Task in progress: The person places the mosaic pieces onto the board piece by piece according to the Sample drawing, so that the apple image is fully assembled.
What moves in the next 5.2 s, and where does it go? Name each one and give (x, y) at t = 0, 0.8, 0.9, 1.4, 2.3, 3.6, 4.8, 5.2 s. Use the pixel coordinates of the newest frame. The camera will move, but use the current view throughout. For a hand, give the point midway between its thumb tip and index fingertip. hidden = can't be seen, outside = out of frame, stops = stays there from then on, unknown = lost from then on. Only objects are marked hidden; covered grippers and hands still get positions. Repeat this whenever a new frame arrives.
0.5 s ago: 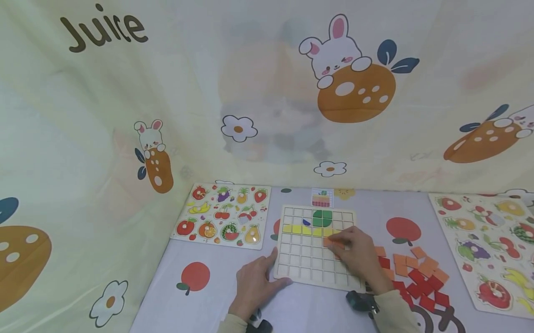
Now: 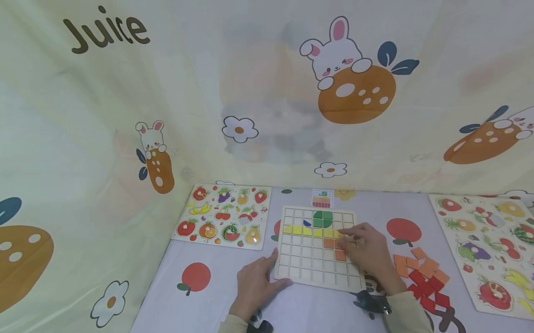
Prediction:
orange square mosaic tile: (381, 252) (380, 252) (380, 252) (376, 242) (336, 249) (329, 253) stops
right hand: (346, 233) (381, 248) (382, 248) (376, 234) (341, 245) (338, 249) (396, 257) (396, 259)

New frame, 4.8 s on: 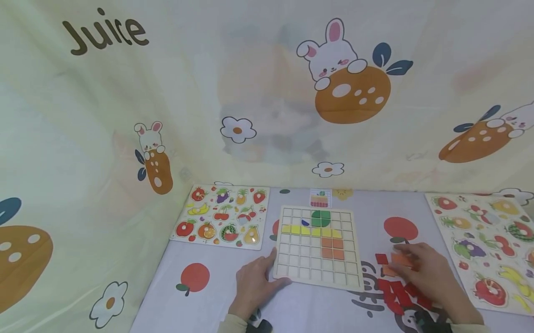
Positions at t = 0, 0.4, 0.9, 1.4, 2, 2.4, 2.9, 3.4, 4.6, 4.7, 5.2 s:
orange square mosaic tile: (398, 259) (398, 260) (398, 255) (401, 249) (361, 236) (326, 238) (316, 241) stops
orange square mosaic tile: (389, 270) (389, 270) (389, 270) (389, 270) (389, 270) (389, 270) (389, 270) (389, 270) (384, 261) (384, 261) (381, 247)
right hand: (393, 255) (394, 257) (397, 249) (400, 241) (366, 231) (334, 235) (323, 239) (322, 238) (388, 257) (388, 257) (381, 240)

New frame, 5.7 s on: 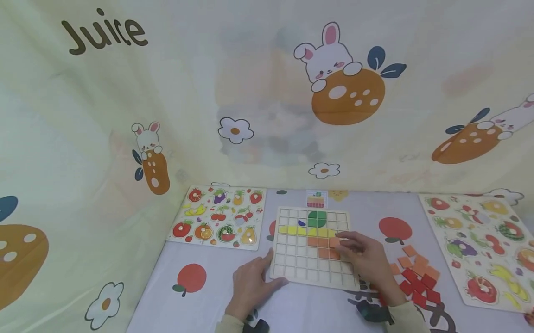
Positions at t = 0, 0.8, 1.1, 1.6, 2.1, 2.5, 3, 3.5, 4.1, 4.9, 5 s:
orange square mosaic tile: (334, 242) (315, 251) stops
orange square mosaic tile: (395, 268) (395, 268) (395, 268) (395, 268) (395, 268) (395, 268) (395, 268) (391, 265) (391, 251) (312, 234) (307, 236)
right hand: (341, 238) (321, 248) (320, 248) (319, 249) (333, 239) (383, 237) (399, 261) (393, 263) (389, 245) (319, 232) (315, 234)

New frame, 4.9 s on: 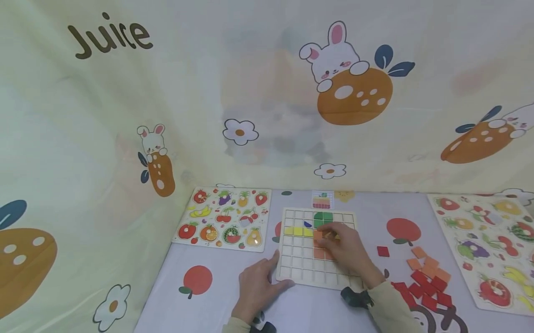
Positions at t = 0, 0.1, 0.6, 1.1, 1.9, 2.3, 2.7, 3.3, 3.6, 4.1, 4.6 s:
orange square mosaic tile: (318, 236) (313, 238) (309, 241) stops
orange square mosaic tile: (419, 253) (419, 253) (419, 253) (419, 253) (419, 253) (419, 253) (419, 253) (418, 254) (402, 246) (346, 240) (315, 249)
right hand: (325, 234) (321, 236) (317, 240) (315, 239) (321, 236) (367, 232) (420, 248) (419, 249) (400, 238) (352, 235) (321, 245)

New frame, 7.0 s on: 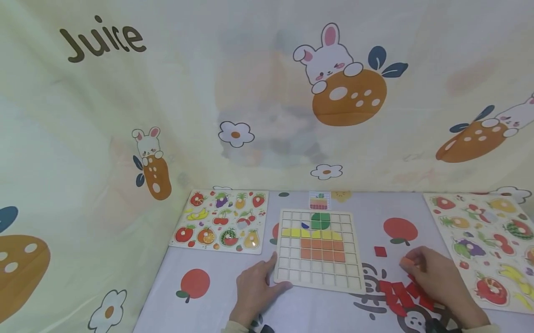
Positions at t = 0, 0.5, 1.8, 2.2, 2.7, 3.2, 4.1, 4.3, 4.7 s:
orange square mosaic tile: (407, 264) (380, 246) (298, 243) stops
right hand: (407, 256) (382, 239) (304, 240) (303, 240) (302, 240) (306, 238) (426, 259) (429, 259) (435, 261)

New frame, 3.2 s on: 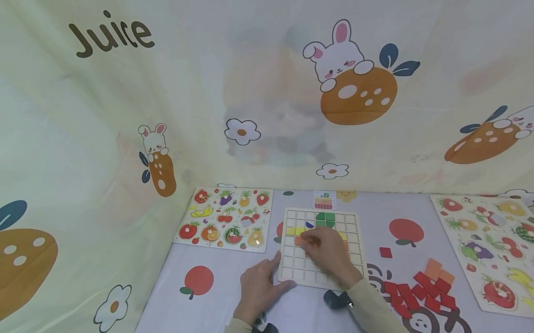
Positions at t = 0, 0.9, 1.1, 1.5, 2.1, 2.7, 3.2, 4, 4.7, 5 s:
orange square mosaic tile: (434, 265) (436, 266) (436, 266) (438, 265) (425, 248) (334, 243) (303, 254) stops
right hand: (310, 238) (432, 261) (435, 261) (441, 263) (427, 240) (343, 238) (308, 249) stops

